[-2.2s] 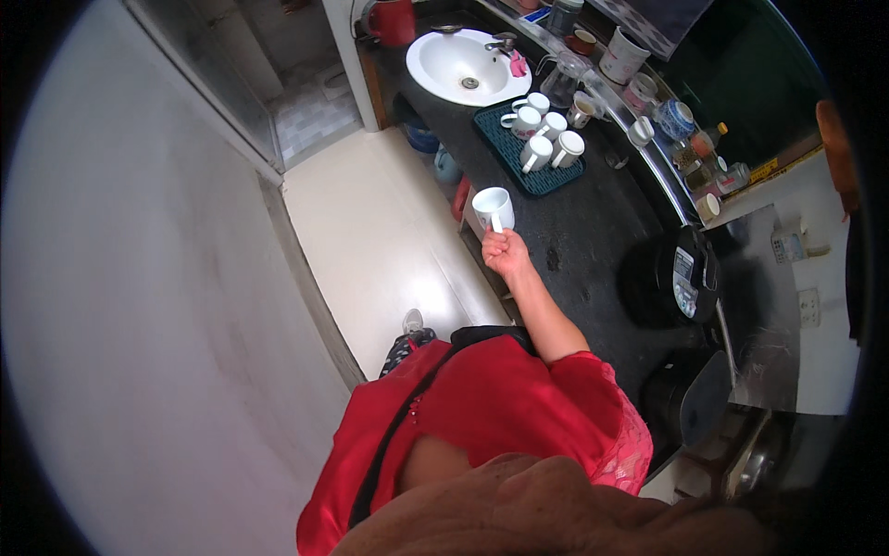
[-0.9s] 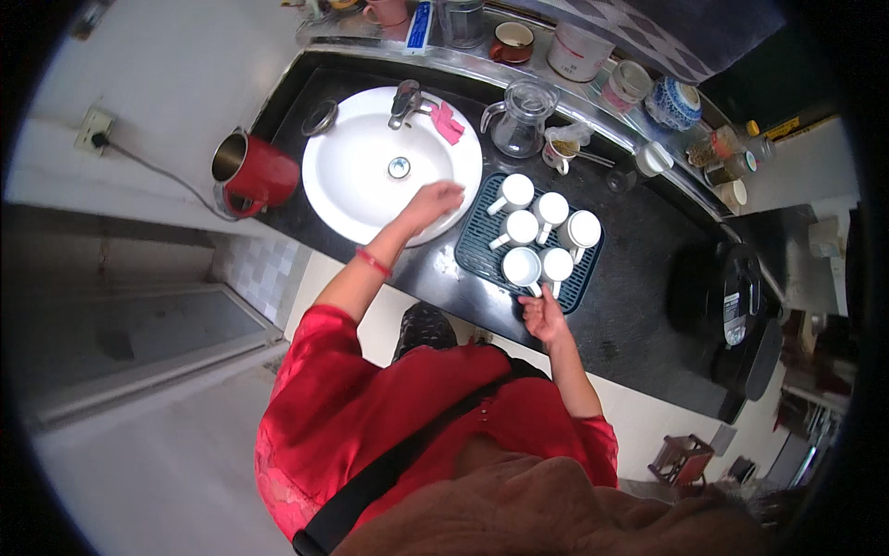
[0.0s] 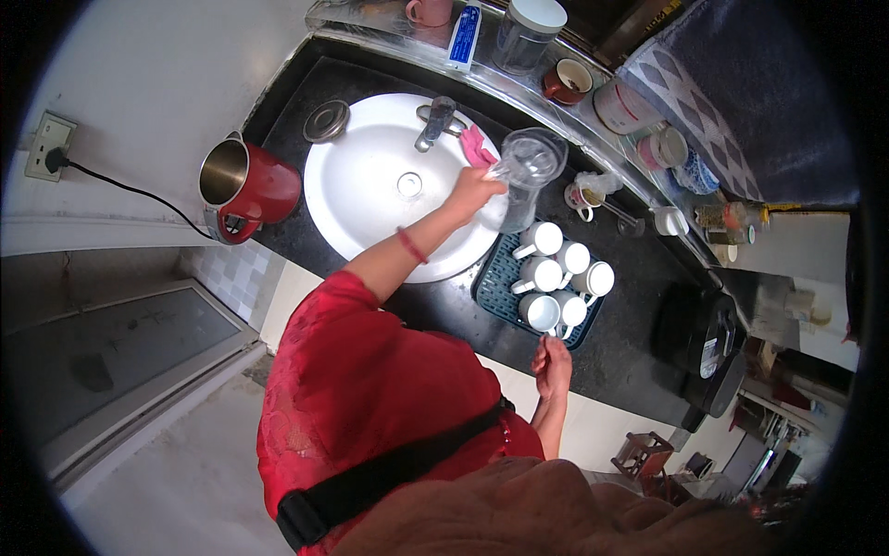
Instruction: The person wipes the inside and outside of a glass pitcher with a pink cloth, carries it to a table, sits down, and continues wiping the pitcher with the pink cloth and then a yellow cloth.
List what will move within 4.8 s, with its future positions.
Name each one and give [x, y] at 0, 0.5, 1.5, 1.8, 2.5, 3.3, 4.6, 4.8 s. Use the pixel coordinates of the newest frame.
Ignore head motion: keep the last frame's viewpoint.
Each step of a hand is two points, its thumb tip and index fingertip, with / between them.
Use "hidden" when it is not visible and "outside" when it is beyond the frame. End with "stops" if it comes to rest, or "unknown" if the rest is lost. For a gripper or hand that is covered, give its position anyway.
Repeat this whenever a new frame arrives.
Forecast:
clear glass pitcher: [525, 175] [445, 244] [471, 278] [483, 280] [369, 154] [496, 355] [456, 343] [433, 320]
clear round pitcher lid: [533, 154] [462, 250] [578, 312] [578, 336] [582, 403] [574, 417] [585, 352] [586, 354]
left hand: [504, 190]/[499, 194] [417, 261]/[401, 266] [414, 272]/[394, 269] [418, 256]/[402, 253] [399, 194]/[401, 188] [462, 319]/[451, 315] [410, 344]/[395, 347] [389, 331]/[374, 334]
right hand: [550, 337]/[544, 340] [482, 265]/[482, 245] [583, 322]/[578, 307] [577, 344]/[572, 330] [578, 410]/[577, 397] [570, 426]/[570, 415] [597, 347]/[605, 348] [603, 290]/[607, 284]

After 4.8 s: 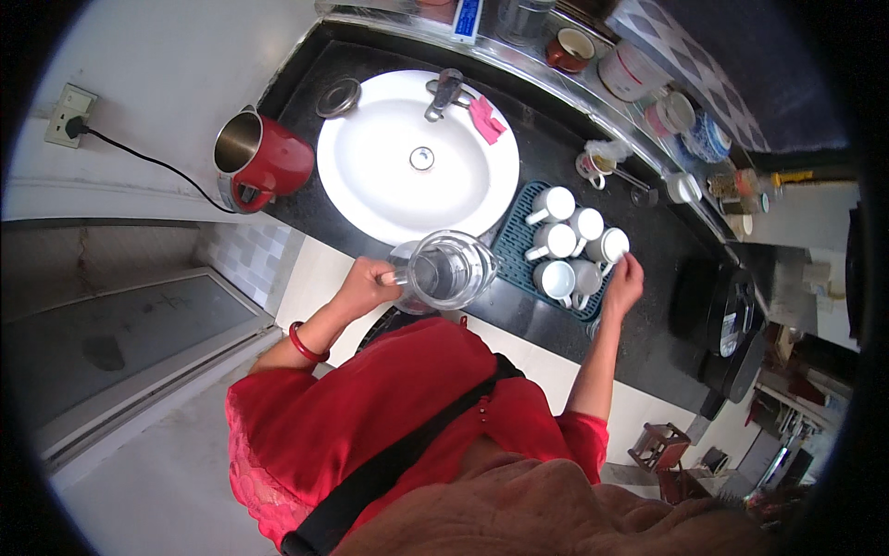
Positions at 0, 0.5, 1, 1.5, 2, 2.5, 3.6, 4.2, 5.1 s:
clear glass pitcher: [442, 272] [384, 270] [417, 250] [486, 290] [513, 352] [534, 397] [506, 346] [430, 316] [522, 355]
pink cloth: [486, 120] [487, 117] [487, 216] [484, 289] [535, 372] [552, 403] [551, 336] [513, 143] [482, 104]
left hand: [398, 290]/[382, 292] [350, 297]/[332, 304] [378, 274]/[366, 274] [452, 292]/[440, 292] [483, 347]/[470, 347] [508, 397]/[498, 395] [480, 353]/[469, 354] [403, 340]/[396, 350] [485, 356]/[474, 356]
right hand: [618, 259]/[622, 254] [482, 142]/[484, 131] [503, 215]/[500, 206] [479, 335]/[477, 308] [550, 400]/[547, 384] [576, 412]/[590, 410] [584, 336]/[582, 334] [540, 156]/[534, 151] [594, 329]/[604, 332]

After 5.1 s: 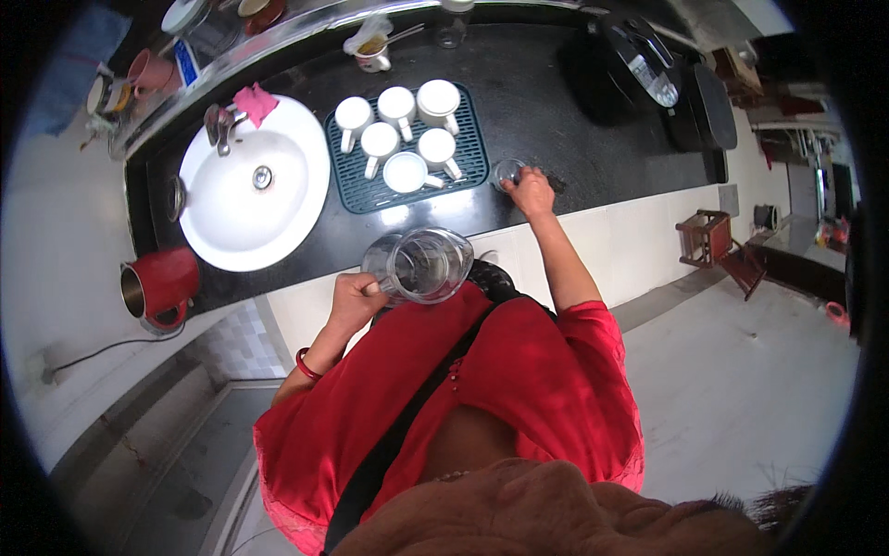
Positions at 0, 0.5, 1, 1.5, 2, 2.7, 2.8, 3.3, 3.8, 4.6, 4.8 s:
clear glass pitcher: [418, 265] [491, 267] [362, 273] [260, 277] [240, 247] [306, 234] [316, 237] [385, 254] [444, 264] [656, 257] [693, 251]
clear round pitcher lid: [508, 175] [515, 167] [512, 157] [512, 157] [512, 157] [512, 157] [512, 157] [512, 157] [517, 155] [654, 271] [626, 326]
pink cloth: [254, 103] [254, 103] [254, 103] [266, 99] [239, 135] [298, 253] [313, 240] [407, 260] [446, 267] [657, 254] [696, 246]
left hand: [382, 293]/[368, 301] [465, 301]/[455, 307] [356, 311]/[355, 319] [262, 315]/[260, 327] [240, 285]/[237, 291] [283, 261]/[277, 265] [294, 265]/[288, 266] [342, 276]/[327, 281] [404, 287]/[392, 288] [638, 246]/[633, 242] [677, 233]/[674, 228]
right hand: [507, 182]/[523, 176] [516, 166]/[526, 161] [446, 107]/[445, 100] [282, 137]/[275, 119] [250, 127]/[246, 116] [335, 259]/[323, 254] [352, 256]/[346, 247] [493, 181]/[491, 171] [514, 161]/[524, 158] [654, 274]/[650, 282] [628, 321]/[622, 327]

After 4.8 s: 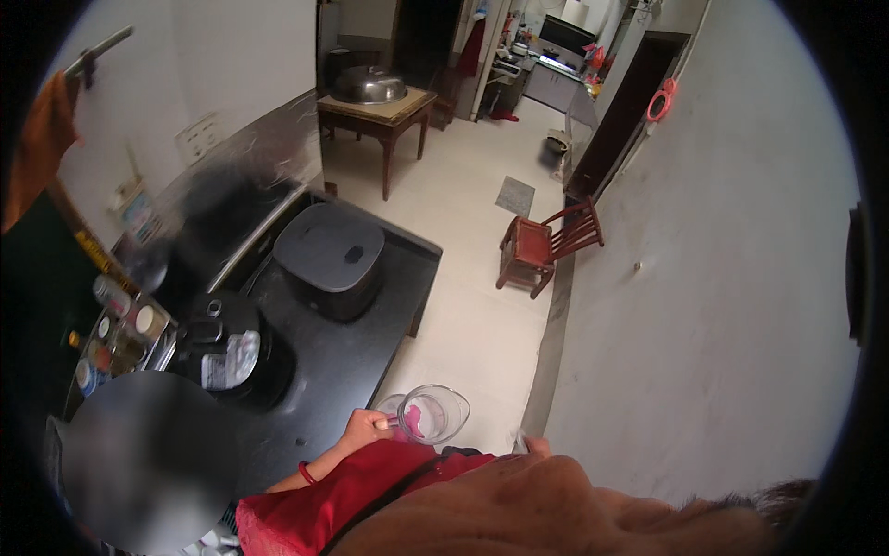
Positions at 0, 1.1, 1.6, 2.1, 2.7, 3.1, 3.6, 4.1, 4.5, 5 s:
clear glass pitcher: [425, 416] [479, 183] [490, 142] [506, 117] [533, 120] [570, 128] [603, 143] [631, 155] [656, 185] [688, 220]
clear round pitcher lid: [518, 441] [526, 253] [532, 211] [535, 180] [560, 191] [575, 198] [593, 207] hidden hidden hidden
pink cloth: [413, 420] [486, 158] [494, 119] [508, 97] [537, 101] [576, 111] [610, 127] [639, 141] [663, 170] [695, 206]
left hand: [386, 433]/[377, 435] [465, 192]/[462, 193] [476, 144]/[473, 143] [496, 118]/[490, 117] [522, 115]/[518, 113] [559, 123]/[557, 119] [595, 137]/[593, 135] [624, 149]/[622, 146] [650, 180]/[647, 176] [683, 214]/[681, 211]
right hand: [515, 435]/[517, 443] [530, 252]/[535, 259] [533, 250]/[538, 260] [538, 178]/[542, 185] [546, 194]/[546, 199] [573, 198]/[572, 203] [593, 204]/[593, 209] [600, 214]/[600, 219] [624, 243]/[621, 247] [672, 270]/[670, 276]

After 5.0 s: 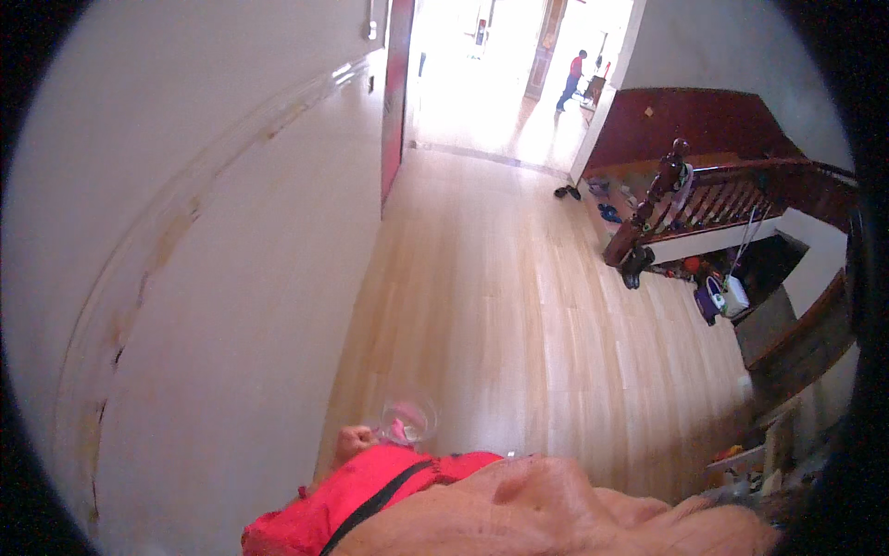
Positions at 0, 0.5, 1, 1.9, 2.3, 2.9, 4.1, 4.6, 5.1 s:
clear glass pitcher: [404, 418] [461, 252] [464, 171] [468, 110] [467, 96] [474, 86] [462, 68] [459, 67] [456, 60]
clear round pitcher lid: hidden hidden [522, 223] [520, 167] [505, 147] hidden [494, 107] [484, 89] [484, 90]
pink cloth: [400, 427] [453, 257] [463, 173] [469, 111] [467, 96] [472, 86] [462, 69] [459, 67] [455, 60]
left hand: [376, 433]/[365, 441] [438, 259]/[427, 262] [451, 177]/[446, 178] [461, 111]/[458, 109] [459, 97]/[457, 95] [467, 85]/[464, 84] [458, 68]/[456, 67] [455, 67]/[453, 66] [451, 59]/[449, 58]
right hand: [518, 452]/[527, 456] [541, 375]/[550, 384] [526, 223]/[531, 230] [521, 164]/[528, 170] [506, 144]/[510, 149] [512, 138]/[517, 143] [493, 105]/[497, 108] [484, 88]/[487, 90] [483, 89]/[486, 92]

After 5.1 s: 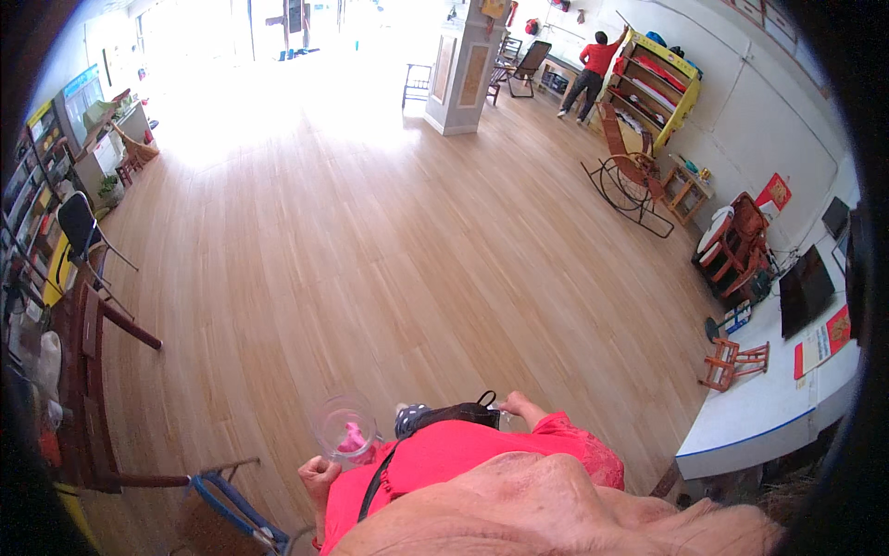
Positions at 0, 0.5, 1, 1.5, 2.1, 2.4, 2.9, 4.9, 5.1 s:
clear glass pitcher: [347, 430] [286, 322] [238, 267] [207, 229] [173, 199] [146, 198] [129, 200] [82, 180] [69, 191]
clear round pitcher lid: [503, 409] [425, 306] [373, 275] [340, 254] [254, 194] [221, 197] [188, 191] [121, 194] [99, 216]
pink cloth: [351, 438] [293, 328] [241, 271] [209, 232] [174, 201] [147, 201] [128, 204] [85, 179] [71, 191]
left hand: [334, 465]/[325, 476] [278, 354]/[273, 361] [226, 292]/[222, 295] [194, 247]/[191, 249] [171, 212]/[170, 216] [148, 209]/[147, 213] [129, 210]/[127, 213] [85, 181]/[86, 181] [74, 191]/[74, 191]
right hand: [498, 409]/[508, 407] [424, 304]/[436, 304] [370, 271]/[381, 272] [337, 251]/[347, 253] [253, 192]/[260, 191] [220, 193]/[225, 192] [187, 190]/[194, 188] [120, 194]/[122, 191] [98, 213]/[100, 210]

